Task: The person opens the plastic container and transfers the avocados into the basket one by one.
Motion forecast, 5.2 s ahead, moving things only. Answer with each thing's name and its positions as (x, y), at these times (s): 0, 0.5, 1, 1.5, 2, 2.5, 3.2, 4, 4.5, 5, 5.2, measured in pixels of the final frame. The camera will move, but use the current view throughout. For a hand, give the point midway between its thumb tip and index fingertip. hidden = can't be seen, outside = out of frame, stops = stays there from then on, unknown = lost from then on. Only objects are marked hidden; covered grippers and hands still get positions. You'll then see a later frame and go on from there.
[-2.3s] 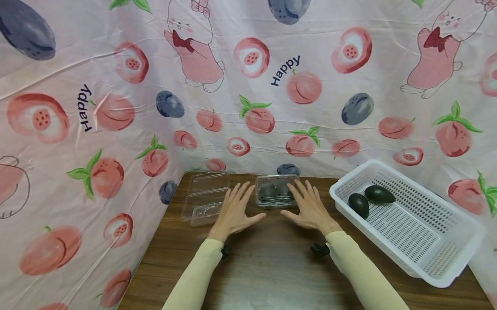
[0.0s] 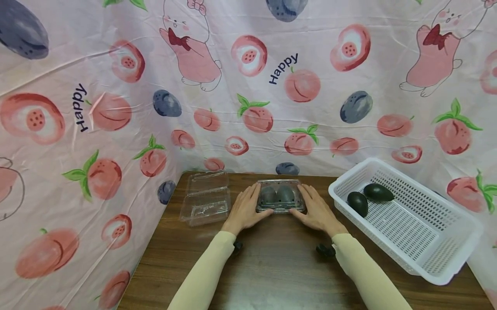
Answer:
clear plastic clamshell container: (278, 195) (281, 204) (284, 213) (286, 222) (289, 230) (291, 235) stops
dark green avocado: (285, 195) (288, 204) (291, 213) (294, 222) (295, 229) (296, 235) stops
dark green avocado: (268, 195) (270, 204) (273, 212) (274, 221) (275, 229) (277, 234) stops
left hand: (258, 196) (259, 203) (261, 212) (263, 221) (264, 229) (265, 234) (269, 234) stops
right hand: (286, 197) (289, 206) (292, 215) (295, 226) (298, 234) (300, 240) (294, 240) (291, 239) stops

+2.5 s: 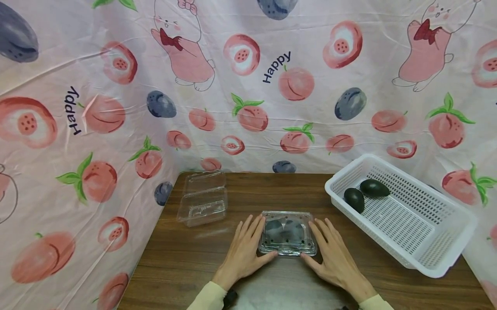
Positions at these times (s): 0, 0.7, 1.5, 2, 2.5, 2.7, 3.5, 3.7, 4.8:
right hand: (297, 238) (291, 238) (288, 237) (287, 236) stops

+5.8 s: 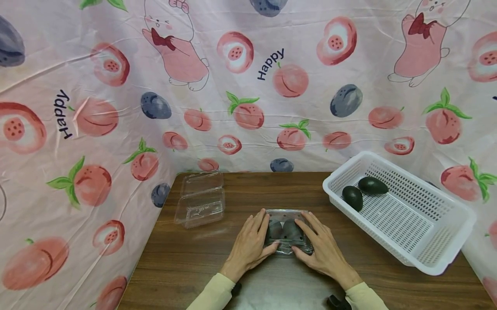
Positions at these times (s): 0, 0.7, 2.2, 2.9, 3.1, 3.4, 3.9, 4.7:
clear plastic clamshell container: (285, 232) (285, 231) (284, 232) (285, 228) (285, 226) (285, 224) (285, 220) (286, 217)
left hand: (265, 227) (263, 222) (261, 213) (262, 204) (262, 200) (262, 196) (262, 189) (261, 178)
right hand: (286, 233) (286, 231) (294, 223) (302, 232) (300, 234) (298, 235) stops

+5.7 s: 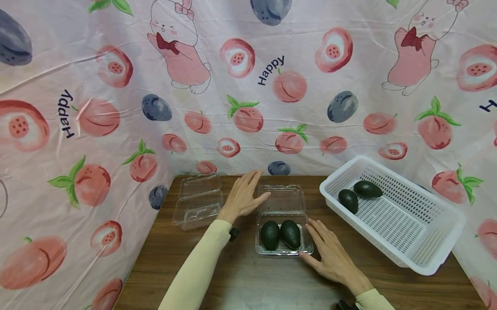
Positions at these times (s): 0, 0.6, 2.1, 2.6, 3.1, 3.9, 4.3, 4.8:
left hand: (257, 182) (260, 194) (257, 231) stops
right hand: (294, 238) (294, 238) (294, 237) (294, 237) (289, 233) (278, 233) (275, 232) (273, 231)

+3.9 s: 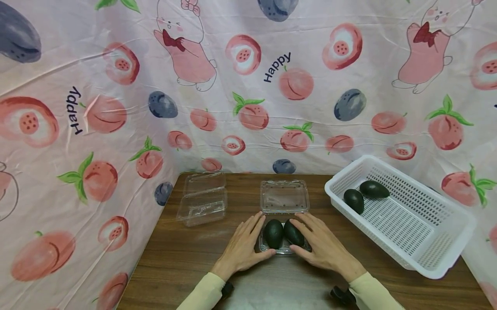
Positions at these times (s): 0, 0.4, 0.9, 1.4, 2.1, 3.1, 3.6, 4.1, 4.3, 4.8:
dark green avocado: (294, 233) (294, 233) (294, 233) (294, 233) (293, 234) (293, 233) (293, 231) (294, 229) (295, 228) (298, 224)

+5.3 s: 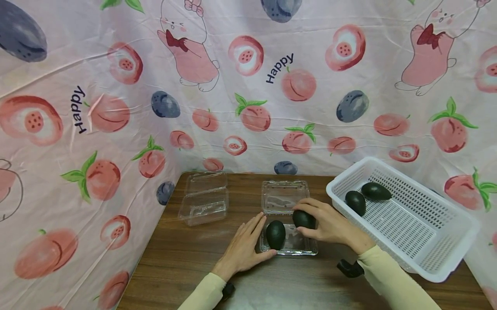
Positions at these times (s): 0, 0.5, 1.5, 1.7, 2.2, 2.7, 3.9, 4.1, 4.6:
dark green avocado: (304, 220) (310, 215) (325, 208) (329, 207) (340, 204) (352, 201) (382, 196) (385, 195) (391, 197)
right hand: (286, 218) (293, 215) (308, 208) (312, 206) (324, 203) (335, 200) (363, 192) (367, 192) (372, 192)

